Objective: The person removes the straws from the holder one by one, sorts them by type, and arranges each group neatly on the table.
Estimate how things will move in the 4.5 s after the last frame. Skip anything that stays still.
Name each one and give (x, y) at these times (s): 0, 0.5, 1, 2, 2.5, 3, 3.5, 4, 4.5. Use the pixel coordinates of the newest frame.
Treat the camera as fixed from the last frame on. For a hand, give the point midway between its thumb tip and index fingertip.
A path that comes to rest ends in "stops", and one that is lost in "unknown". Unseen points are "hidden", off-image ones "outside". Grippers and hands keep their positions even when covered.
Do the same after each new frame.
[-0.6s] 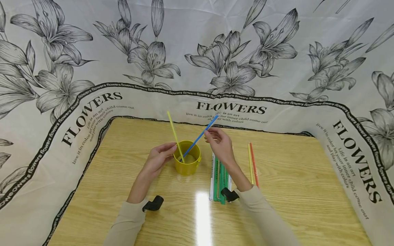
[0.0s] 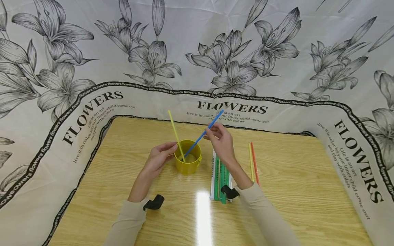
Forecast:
blue plastic straw: (203, 135) (214, 130) (229, 126) (251, 144) (259, 152) (265, 158) (266, 165) (261, 171) (259, 174)
right hand: (213, 128) (225, 122) (245, 117) (263, 130) (267, 137) (271, 142) (270, 149) (266, 155) (262, 158)

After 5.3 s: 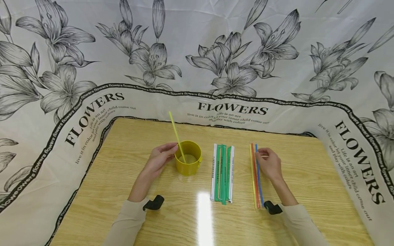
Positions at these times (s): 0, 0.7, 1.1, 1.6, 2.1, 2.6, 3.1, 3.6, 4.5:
yellow plastic straw: (177, 137) (177, 137) (177, 137) (177, 137) (177, 137) (177, 137) (177, 137) (178, 138) (190, 134)
right hand: (262, 152) (251, 140) (241, 136) (230, 133) (216, 133) (202, 135) (191, 136) (185, 137) (195, 134)

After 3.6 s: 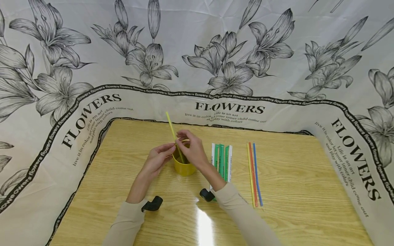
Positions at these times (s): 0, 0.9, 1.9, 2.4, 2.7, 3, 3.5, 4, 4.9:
yellow plastic straw: (175, 138) (187, 134) (214, 130) (224, 131) (231, 137) (236, 141) (242, 146) (250, 152) (263, 161)
right hand: (183, 137) (192, 134) (222, 126) (232, 126) (237, 132) (242, 135) (248, 141) (255, 144) (268, 154)

